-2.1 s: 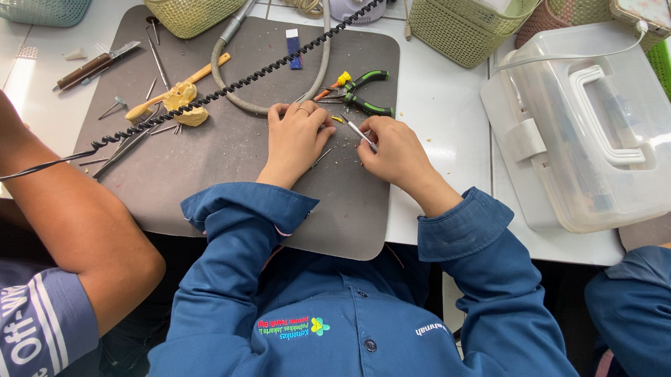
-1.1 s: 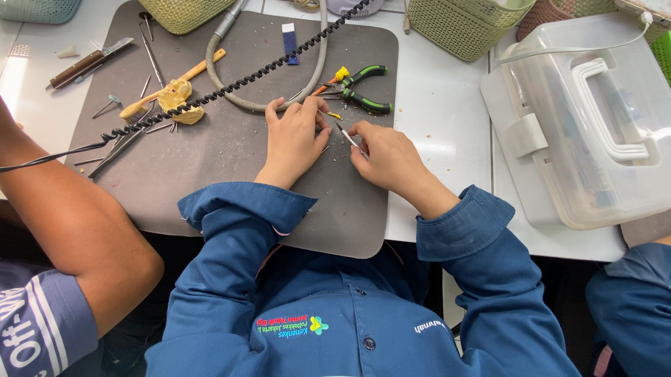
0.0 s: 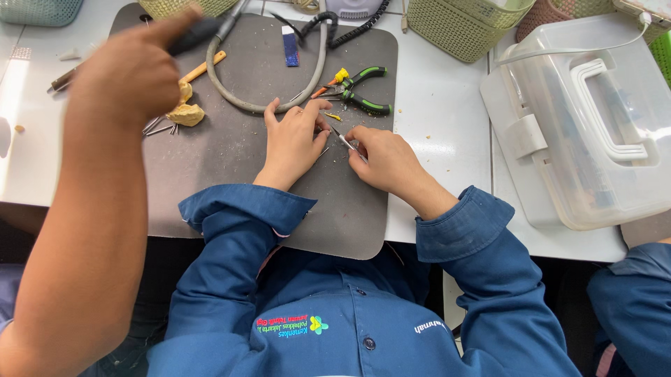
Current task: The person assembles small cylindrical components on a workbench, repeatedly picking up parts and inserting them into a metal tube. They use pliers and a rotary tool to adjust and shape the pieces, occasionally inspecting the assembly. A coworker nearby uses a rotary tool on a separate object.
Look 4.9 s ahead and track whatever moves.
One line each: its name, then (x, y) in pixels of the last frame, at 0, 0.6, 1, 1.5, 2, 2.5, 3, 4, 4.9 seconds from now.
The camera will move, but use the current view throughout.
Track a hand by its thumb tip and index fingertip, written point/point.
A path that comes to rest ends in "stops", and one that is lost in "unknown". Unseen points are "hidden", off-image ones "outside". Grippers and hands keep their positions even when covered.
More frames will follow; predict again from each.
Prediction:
left hand: (324, 132)/(329, 107) (325, 131)/(329, 106) (322, 131)/(323, 102) (326, 139)/(329, 106) (325, 137)/(325, 101) (322, 139)/(322, 101) (324, 134)/(329, 100) (316, 135)/(318, 98) (315, 123)/(317, 93)

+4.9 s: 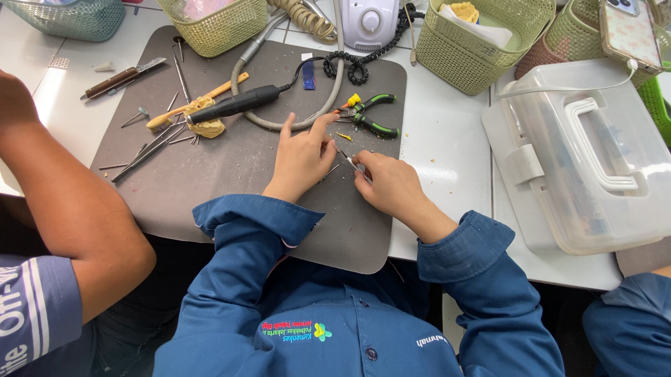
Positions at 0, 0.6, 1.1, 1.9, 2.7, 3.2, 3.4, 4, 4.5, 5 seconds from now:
left hand: (332, 143)/(336, 116) (337, 141)/(342, 116) (337, 142)/(346, 118) (339, 142)/(348, 119) (339, 143)/(347, 112) (337, 141)/(346, 119) (337, 141)/(347, 121) (346, 146)/(354, 108) (344, 144)/(345, 102) (344, 143)/(346, 101)

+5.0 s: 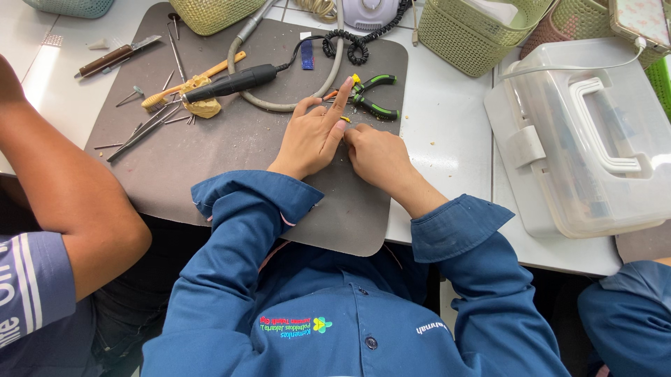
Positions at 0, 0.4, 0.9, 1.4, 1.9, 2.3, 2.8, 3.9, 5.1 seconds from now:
silver craft knife: (351, 133) (353, 127) (348, 113) (369, 98) (365, 96) (357, 95) (351, 91) (358, 91) (361, 89)
left hand: (341, 123)/(344, 78) (333, 117)/(339, 76) (330, 115)/(344, 83) (349, 123)/(343, 119) (334, 114)/(341, 110) (335, 128)/(335, 123) (336, 108)/(333, 103) (340, 119)/(338, 113) (309, 92)/(301, 72)
right hand: (352, 146)/(351, 143) (358, 138)/(354, 122) (342, 134)/(343, 130) (355, 122)/(356, 114) (353, 124)/(354, 116) (348, 122)/(352, 114) (342, 118)/(348, 114) (349, 121)/(351, 112) (349, 118)/(353, 112)

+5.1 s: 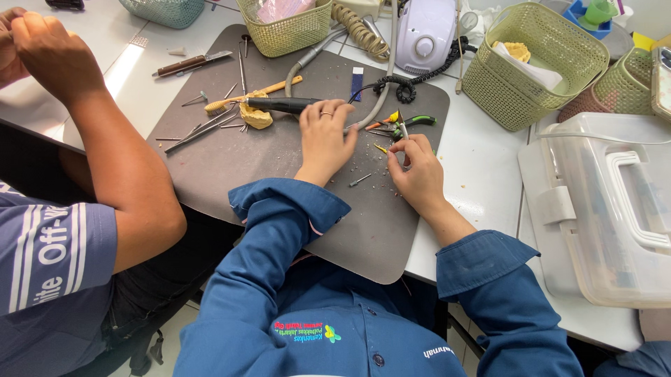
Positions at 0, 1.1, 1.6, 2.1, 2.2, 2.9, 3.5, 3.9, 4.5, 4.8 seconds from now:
silver craft knife: (405, 131) (403, 129) (403, 129) (403, 131) (405, 129) (411, 128) (417, 134) (436, 122) (444, 108) (467, 105)
green and black pliers: (409, 128) (409, 128) (409, 128) (409, 128) (409, 128) (409, 128) (408, 132) (406, 121) (416, 114) (446, 104)
left hand: (355, 126)/(351, 107) (320, 110)/(335, 101) (321, 110)/(336, 101) (323, 115)/(331, 99) (326, 113)/(331, 99) (380, 134)/(387, 125) (382, 131)/(380, 127) (372, 135)/(377, 131) (364, 130)/(368, 126) (368, 136)/(367, 128)
right hand: (389, 156)/(394, 151) (386, 155)/(392, 151) (386, 155)/(392, 151) (387, 156)/(392, 153) (390, 155)/(395, 151) (409, 155)/(404, 148) (421, 160)/(411, 154) (433, 148)/(425, 137) (435, 126)/(438, 120) (442, 120)/(455, 117)

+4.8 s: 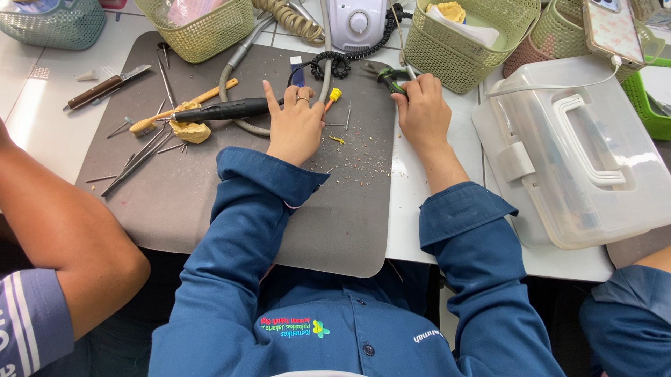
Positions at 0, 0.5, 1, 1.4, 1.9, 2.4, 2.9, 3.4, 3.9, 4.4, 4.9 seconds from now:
silver craft knife: (411, 72) (401, 74) (402, 73) (401, 78) (385, 97) (381, 143) (368, 149) (365, 145) (360, 143) (372, 143) (377, 133)
left hand: (321, 123)/(318, 114) (323, 122)/(322, 109) (320, 121)/(320, 111) (320, 126)/(320, 117) (342, 131)/(345, 122) (344, 132)/(348, 134) (337, 134)/(347, 134) (338, 137)/(349, 138) (339, 134)/(342, 136) (342, 137)/(340, 132) (355, 127)/(352, 120)
right hand: (390, 91)/(402, 86) (387, 93)/(392, 88) (390, 90)/(392, 88) (394, 101)/(390, 92) (395, 122)/(382, 117) (385, 154)/(382, 135) (369, 157)/(366, 145) (370, 155)/(365, 149) (364, 149)/(359, 143) (373, 149)/(368, 140) (377, 140)/(375, 126)

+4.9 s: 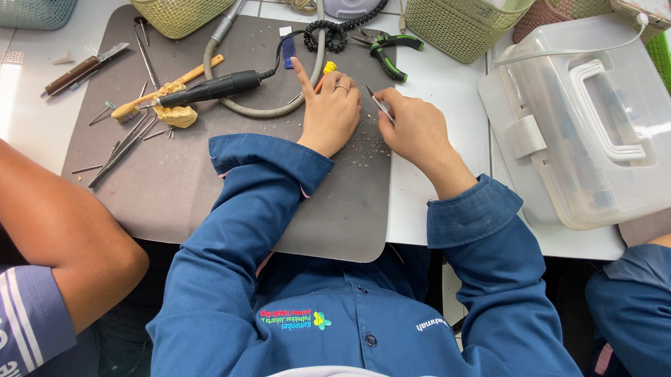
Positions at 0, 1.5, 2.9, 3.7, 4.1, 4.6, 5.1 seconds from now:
silver craft knife: (382, 107) (361, 99) (361, 97) (363, 96) (367, 93) (359, 100) (360, 98)
left hand: (358, 101)/(354, 93) (348, 86)/(347, 84) stops
right hand: (381, 114)/(380, 99) (361, 105)/(357, 82) (364, 101)/(357, 82) (363, 102)/(359, 85) (369, 100)/(363, 81) (360, 108)/(357, 85) (361, 105)/(358, 84)

